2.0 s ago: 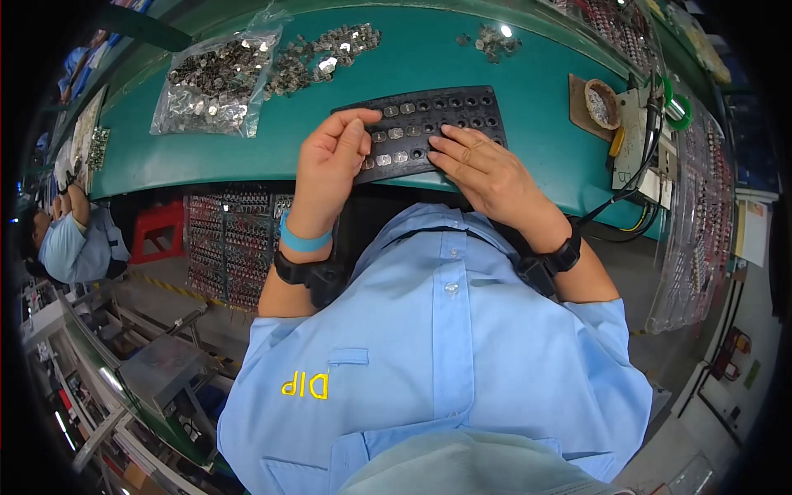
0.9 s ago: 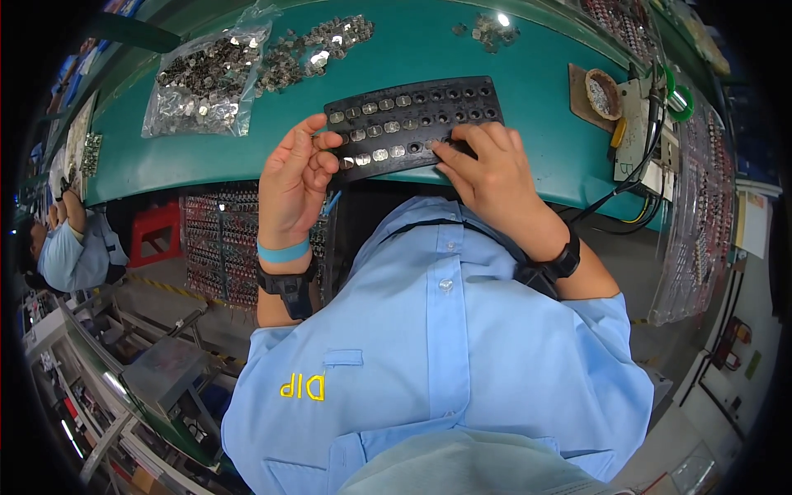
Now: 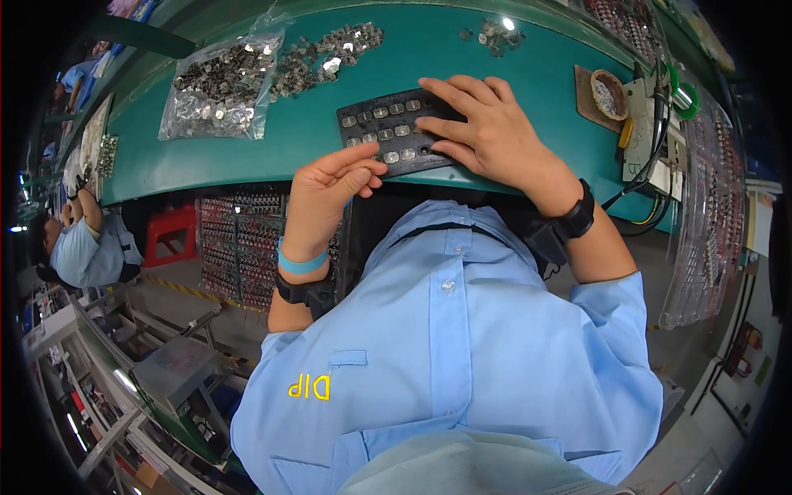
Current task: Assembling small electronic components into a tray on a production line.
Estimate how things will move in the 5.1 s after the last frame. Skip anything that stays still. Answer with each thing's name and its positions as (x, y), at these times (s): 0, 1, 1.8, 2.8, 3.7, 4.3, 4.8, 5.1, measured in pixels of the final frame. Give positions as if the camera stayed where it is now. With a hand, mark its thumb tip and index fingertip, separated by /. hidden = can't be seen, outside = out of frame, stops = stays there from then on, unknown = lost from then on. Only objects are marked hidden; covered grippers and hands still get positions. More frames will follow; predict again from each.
small square metal component: (375, 172) (434, 150) (415, 151) stops
small square metal component: hidden hidden hidden hidden (410, 81) (410, 94) (411, 106) hidden
left hand: (364, 165)/(374, 149) (420, 150)/(415, 143) (419, 149)/(413, 146) (303, 93)/(296, 86) (321, 82)/(315, 78) (336, 111)/(344, 104) (351, 130)/(364, 121) (379, 143)/(384, 131)
right hand: (441, 148)/(429, 126) (371, 64)/(366, 54) (386, 45)/(390, 41) (419, 140)/(410, 124) (420, 83)/(416, 77) (460, 128)/(432, 108) (445, 105)/(411, 90) (348, 70)/(342, 64)

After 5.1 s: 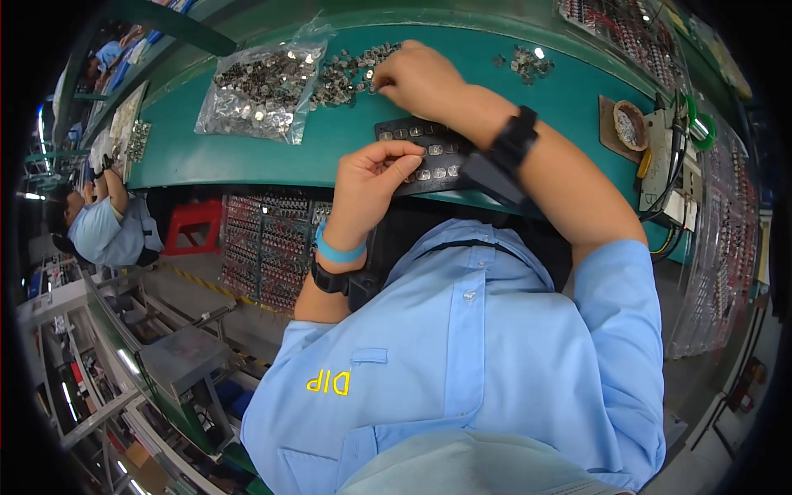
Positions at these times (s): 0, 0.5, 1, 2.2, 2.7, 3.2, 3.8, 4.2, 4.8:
left hand: (413, 159)/(418, 148) (395, 152)/(392, 149) (406, 153)/(404, 153) (459, 133)/(451, 112) (417, 126)/(406, 111) (384, 120)/(378, 112) (416, 78)/(412, 70) (415, 80)/(420, 82) (423, 107)/(444, 116)
right hand: (387, 87)/(381, 80) (382, 77)/(381, 72) (373, 81)/(367, 78) (498, 186)/(489, 176) (531, 132)/(527, 119) (509, 40)/(507, 40) (507, 167)/(501, 155) (499, 179)/(484, 168) (502, 173)/(491, 159)

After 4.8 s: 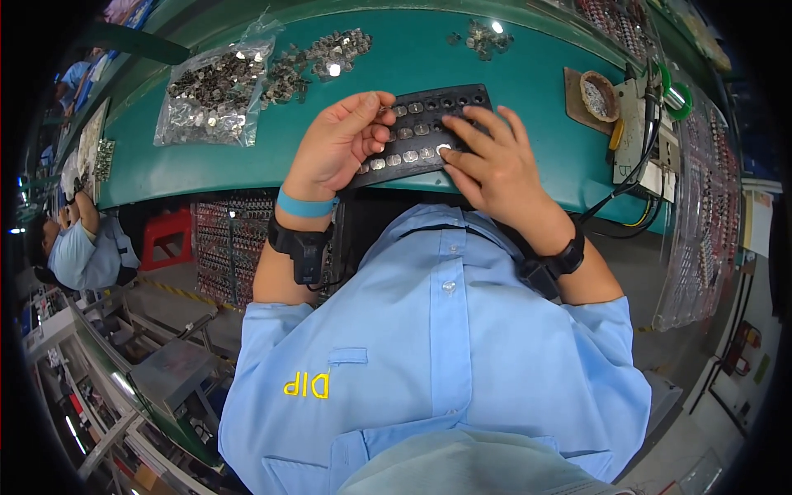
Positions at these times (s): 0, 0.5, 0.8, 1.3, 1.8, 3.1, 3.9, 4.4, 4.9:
small square metal component: hidden (403, 116) (396, 118) (427, 112) hidden (435, 126) hidden hidden hidden
small square metal component: hidden hidden hidden (396, 114) (389, 120) (425, 106) stops
left hand: (369, 95)/(392, 102) (388, 112)/(410, 125) (382, 116)/(403, 121) (380, 111)/(397, 112) (378, 119)/(387, 121) (417, 101)/(406, 100) (422, 101)/(423, 93) (340, 78)/(335, 66) (327, 84)/(320, 73)
right hand: (459, 155)/(446, 141) (413, 125)/(412, 117) (410, 121)/(411, 117) (438, 112)/(440, 109) (439, 122)/(438, 118) (446, 146)/(437, 129) (447, 146)/(438, 129) (443, 124)/(434, 104) (353, 67)/(348, 58)

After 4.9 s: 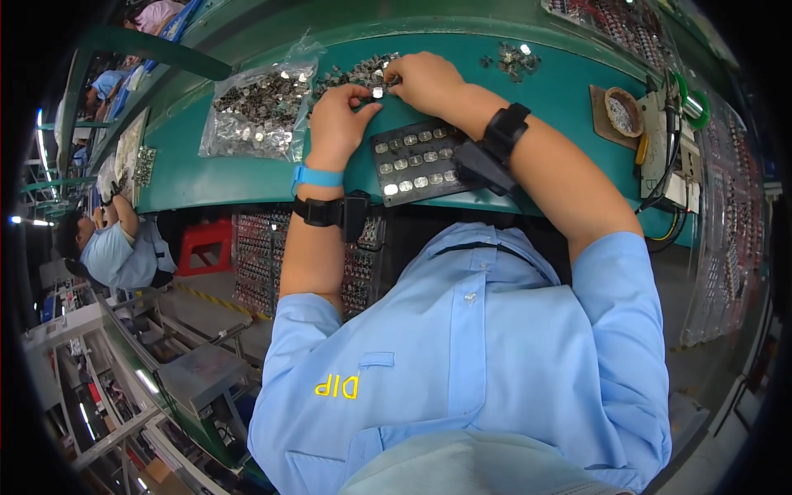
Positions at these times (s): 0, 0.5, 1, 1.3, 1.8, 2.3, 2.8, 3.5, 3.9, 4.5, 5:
small square metal component: (377, 93) (432, 121) (496, 162) stops
small square metal component: hidden (484, 114) (519, 153) (501, 153) (512, 164) stops
small square metal component: hidden hidden hidden hidden hidden hidden hidden hidden hidden (384, 97) (487, 115)
left hand: (371, 104)/(363, 93) (402, 122)/(398, 118) (494, 160)/(487, 155) (491, 162)/(486, 156) (474, 146)/(469, 133) (447, 153)/(457, 140) (343, 141)/(340, 127) (350, 110)/(341, 108) (350, 108)/(353, 107) (379, 103)/(375, 98) (387, 107)/(379, 101)
right hand: (395, 88)/(390, 79) (494, 121)/(486, 111) (526, 160)/(520, 150) (514, 164)/(506, 152) (518, 178)/(514, 161) (502, 187)/(498, 168) (512, 159)/(504, 138) (383, 97)/(387, 89) (373, 99)/(375, 90) (389, 96)/(388, 91) (490, 110)/(491, 106)

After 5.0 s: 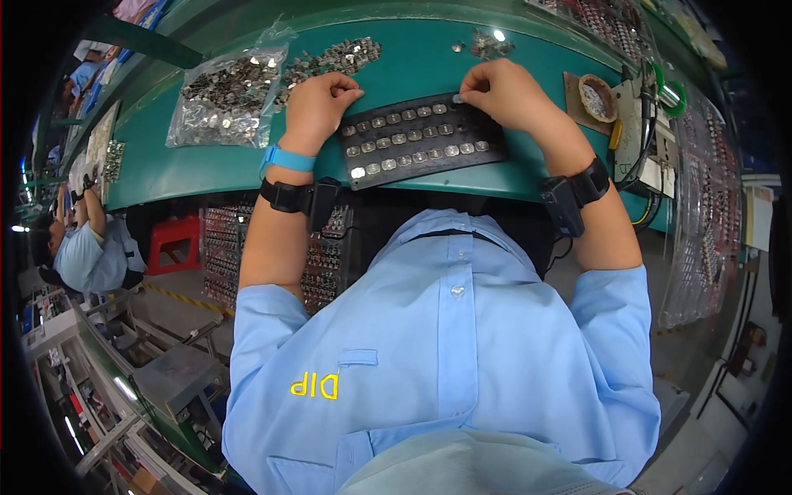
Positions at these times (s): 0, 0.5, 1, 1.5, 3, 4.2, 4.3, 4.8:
left hand: (356, 92)/(349, 86) (343, 94)/(348, 87) (337, 139)/(347, 129) (335, 145)/(347, 135) (325, 145)/(327, 134) (458, 100)/(446, 99) (458, 100)/(447, 101) (461, 104)/(443, 81)
right hand: (461, 95)/(462, 91) (466, 98)/(461, 91) (397, 90)/(386, 82) (385, 84)/(387, 79) (327, 94)/(329, 91) (482, 146)/(475, 126) stops

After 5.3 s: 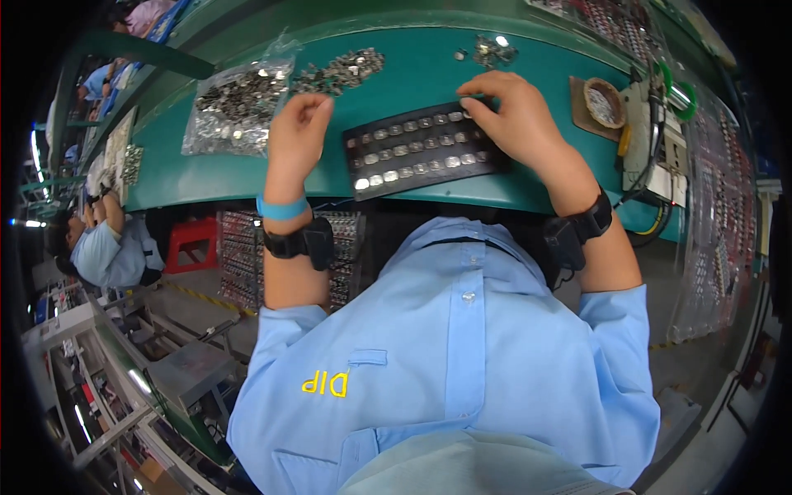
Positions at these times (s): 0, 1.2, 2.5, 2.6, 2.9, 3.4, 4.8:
left hand: (339, 105)/(335, 99) (308, 112)/(306, 107) (324, 110)/(314, 96) (315, 112)/(307, 99) (302, 118)/(299, 109) (304, 108)/(302, 103) (336, 172)/(327, 147)
right hand: (464, 102)/(460, 92) (492, 109)/(495, 106) (497, 130)/(497, 123) (500, 130)/(500, 124) (490, 132)/(494, 127) (504, 133)/(510, 126) (500, 148)/(495, 139)

